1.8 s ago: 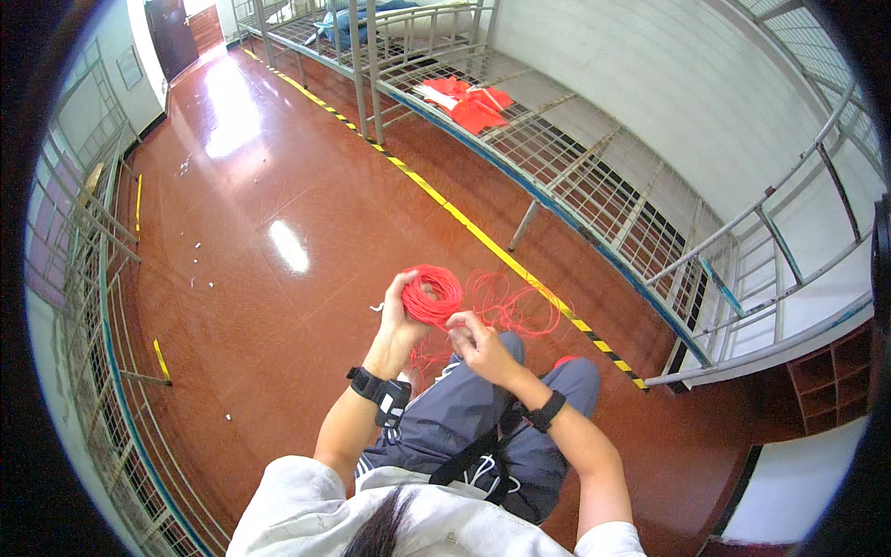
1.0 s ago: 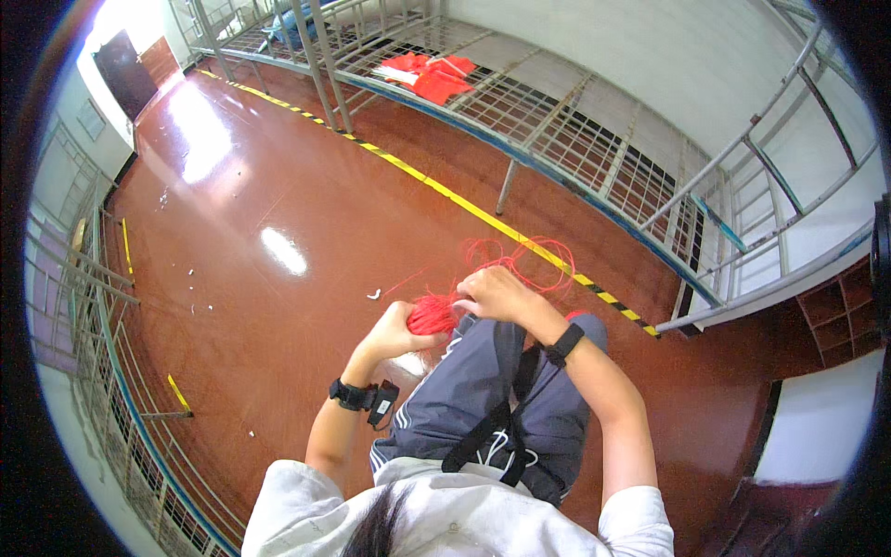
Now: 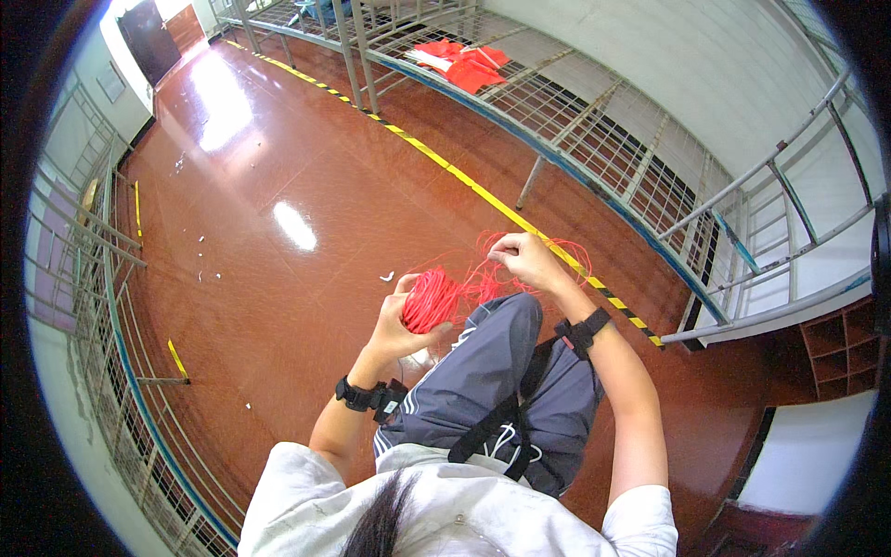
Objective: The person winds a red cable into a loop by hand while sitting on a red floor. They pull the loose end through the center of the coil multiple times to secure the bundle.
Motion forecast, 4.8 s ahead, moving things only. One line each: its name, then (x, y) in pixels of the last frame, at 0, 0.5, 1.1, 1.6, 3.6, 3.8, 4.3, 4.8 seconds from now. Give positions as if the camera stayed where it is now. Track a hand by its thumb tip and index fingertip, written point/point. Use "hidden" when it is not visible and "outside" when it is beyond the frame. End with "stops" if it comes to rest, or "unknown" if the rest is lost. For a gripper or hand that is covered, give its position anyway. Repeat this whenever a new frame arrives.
red cable coil: (430, 301) (445, 302) (445, 290) (429, 260) (446, 273) (454, 258) (460, 261) (475, 308)
left hand: (449, 327)/(442, 305) (464, 320)/(457, 309) (465, 313)/(455, 302) (454, 267)/(445, 267) (457, 264)/(460, 266) (469, 270)/(467, 264) (481, 303)/(478, 272) (496, 336)/(487, 320)
right hand: (491, 256)/(490, 255) (473, 266)/(477, 266) (460, 268)/(456, 265) (453, 254)/(456, 248) (466, 222)/(447, 227) (470, 213)/(448, 222) (470, 216)/(445, 232) (463, 268)/(462, 281)

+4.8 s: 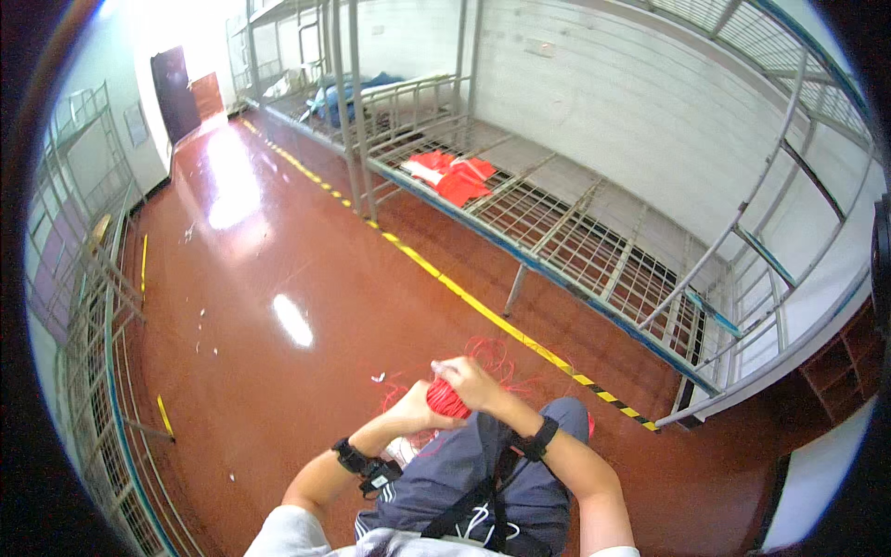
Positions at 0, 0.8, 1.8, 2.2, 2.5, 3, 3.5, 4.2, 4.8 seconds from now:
red cable coil: (447, 398) (474, 422) (455, 386) (392, 341) (399, 377) (413, 388) (400, 358) (405, 373) (408, 392)
left hand: (465, 422)/(459, 408) (483, 452)/(487, 423) (469, 409)/(463, 397) (380, 326)/(385, 329) (390, 364)/(397, 367) (432, 412)/(422, 399) (414, 375)/(414, 363) (401, 371)/(404, 366) (415, 403)/(417, 388)
right hand: (436, 364)/(437, 375) (448, 391)/(454, 404) (450, 349)/(441, 360) (416, 389)/(401, 402) (434, 384)/(436, 385) (445, 371)/(438, 365) (419, 373)/(413, 362) (436, 409)/(435, 407) (454, 404)/(455, 403)

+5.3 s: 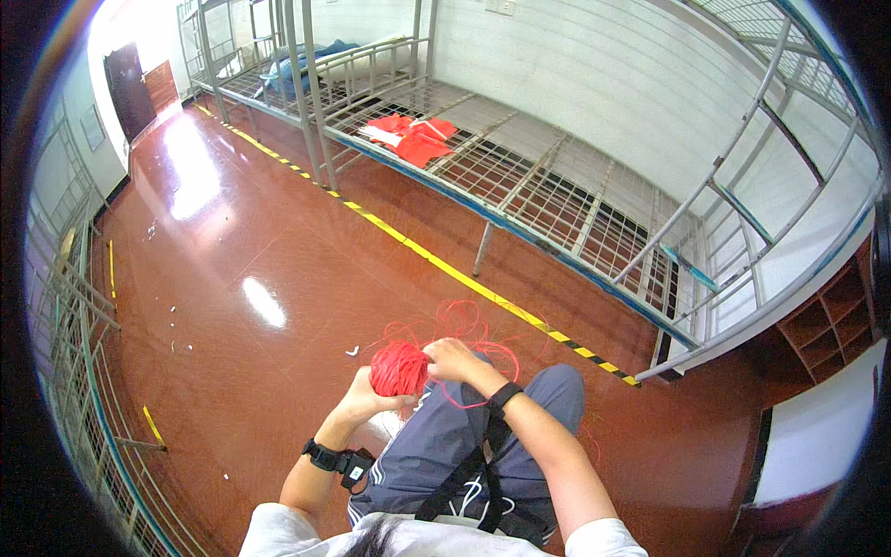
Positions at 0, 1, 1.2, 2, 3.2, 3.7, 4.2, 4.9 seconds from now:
red cable coil: (400, 370) (366, 328) (364, 337) (395, 395) (356, 333) (349, 333) (336, 330) (360, 346)
left hand: (414, 399)/(410, 379) (365, 326)/(376, 318) (355, 327)/(366, 319) (400, 425)/(400, 406) (358, 323)/(371, 319) (354, 327)/(361, 323) (335, 331)/(335, 321) (355, 339)/(357, 337)
right hand: (424, 365)/(428, 362) (392, 385)/(388, 381) (402, 390)/(397, 383) (422, 368)/(424, 365) (406, 367)/(399, 356) (411, 372)/(407, 349) (435, 388)/(431, 389) (393, 366)/(391, 322)

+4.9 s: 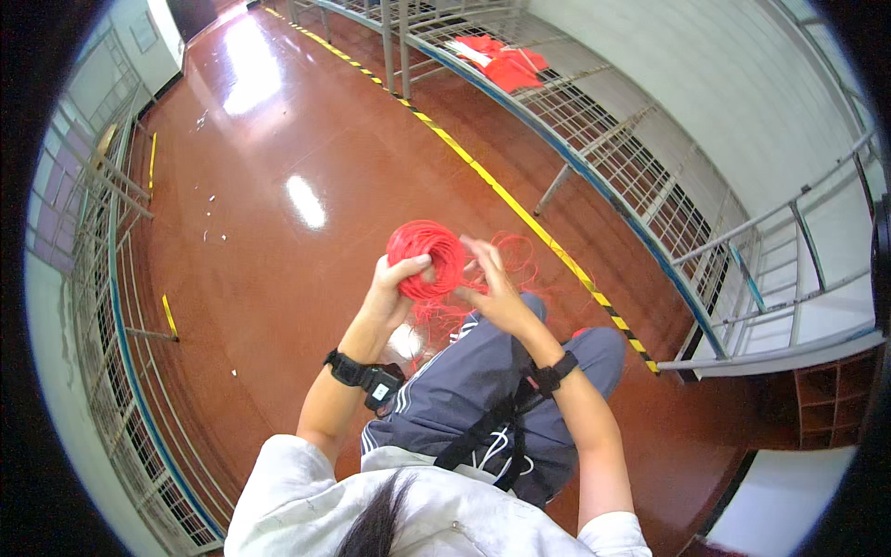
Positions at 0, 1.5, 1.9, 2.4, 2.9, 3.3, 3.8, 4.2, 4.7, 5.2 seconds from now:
red cable coil: (426, 259) (437, 271) (425, 268) (433, 264) (430, 262) (431, 265) (415, 286) (416, 285) (419, 271) (431, 280)
left hand: (426, 251)/(427, 248) (458, 293)/(442, 292) (447, 285)/(439, 283) (443, 277)/(451, 269) (422, 251)/(429, 251) (429, 259)/(431, 249) (410, 309)/(423, 269) (422, 298)/(426, 274) (413, 268)/(418, 251) (440, 305)/(430, 301)
right hand: (456, 289)/(464, 239) (463, 256)/(461, 267) (443, 269)/(435, 251) (455, 269)/(448, 249) (450, 290)/(450, 282) (446, 299)/(447, 288) (450, 303)/(443, 297) (445, 303)/(434, 286) (454, 297)/(457, 294) (448, 261)/(444, 263)

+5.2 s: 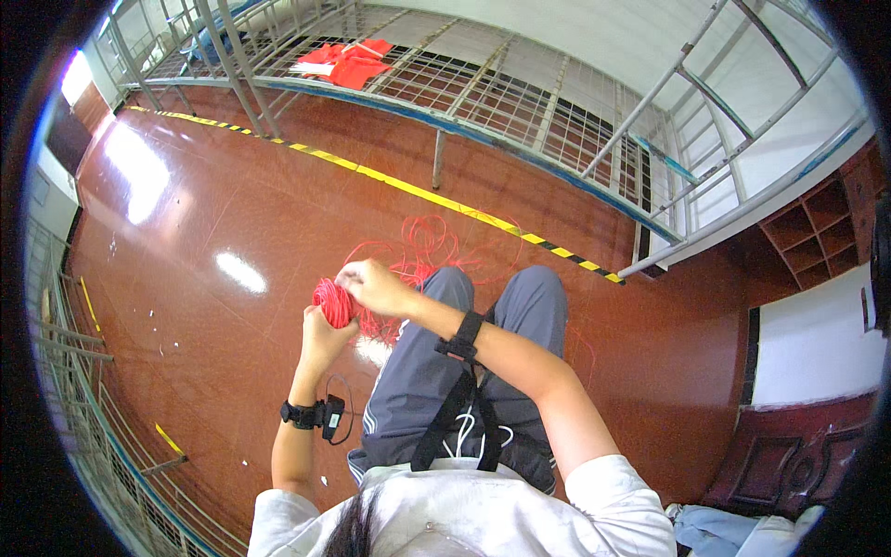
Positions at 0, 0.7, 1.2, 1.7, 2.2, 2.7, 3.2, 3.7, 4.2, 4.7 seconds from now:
red cable coil: (334, 302) (333, 293) (326, 278) (313, 274) (275, 309) (327, 327) (299, 296) (295, 286) (299, 295) (331, 320)
left hand: (354, 321)/(344, 321) (356, 310)/(349, 301) (348, 290)/(344, 282) (306, 260)/(319, 253) (253, 309)/(263, 294) (344, 342)/(336, 337) (314, 298)/(313, 294) (282, 285)/(284, 273) (293, 296)/(296, 286) (331, 337)/(331, 316)
right hand: (339, 279)/(339, 281) (341, 266)/(331, 266) (344, 299)/(327, 272) (325, 289)/(320, 279) (323, 335)/(321, 334) (327, 301)/(332, 302) (313, 294)/(315, 293) (342, 305)/(344, 304) (344, 336)/(377, 344) (362, 331)/(372, 323)

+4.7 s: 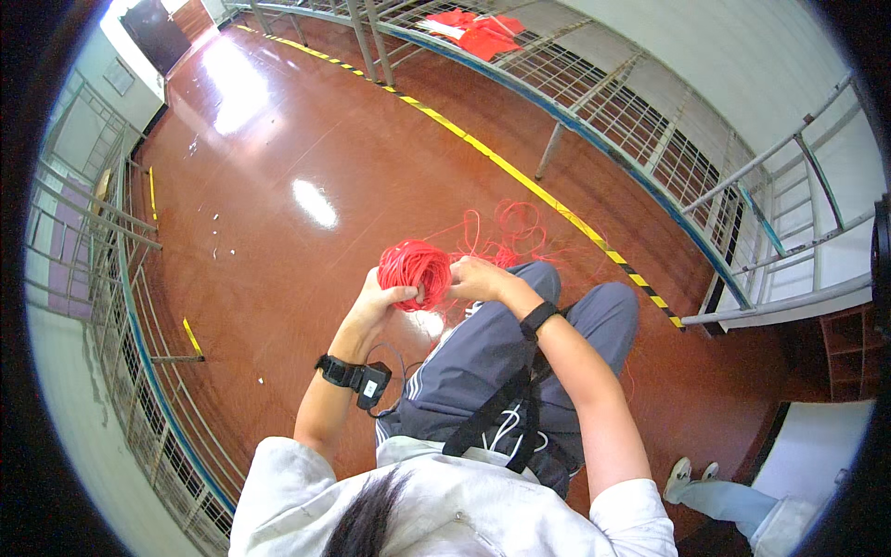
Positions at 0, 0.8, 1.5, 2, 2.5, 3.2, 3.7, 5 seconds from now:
red cable coil: (415, 274) (417, 262) (406, 230) (390, 222) (414, 240) (396, 250) (395, 292) (405, 240)
left hand: (415, 292)/(420, 270) (434, 290)/(423, 277) (432, 245)/(421, 234) (416, 223)/(413, 228) (397, 239)/(406, 222) (379, 251)/(389, 241) (370, 313)/(391, 286) (396, 235)/(408, 225)
right hand: (440, 294)/(451, 290) (445, 256)/(446, 252) (452, 246)/(459, 231) (438, 256)/(437, 245) (424, 268)/(422, 264) (427, 293)/(432, 297) (471, 266)/(482, 269) (435, 277)/(430, 271)

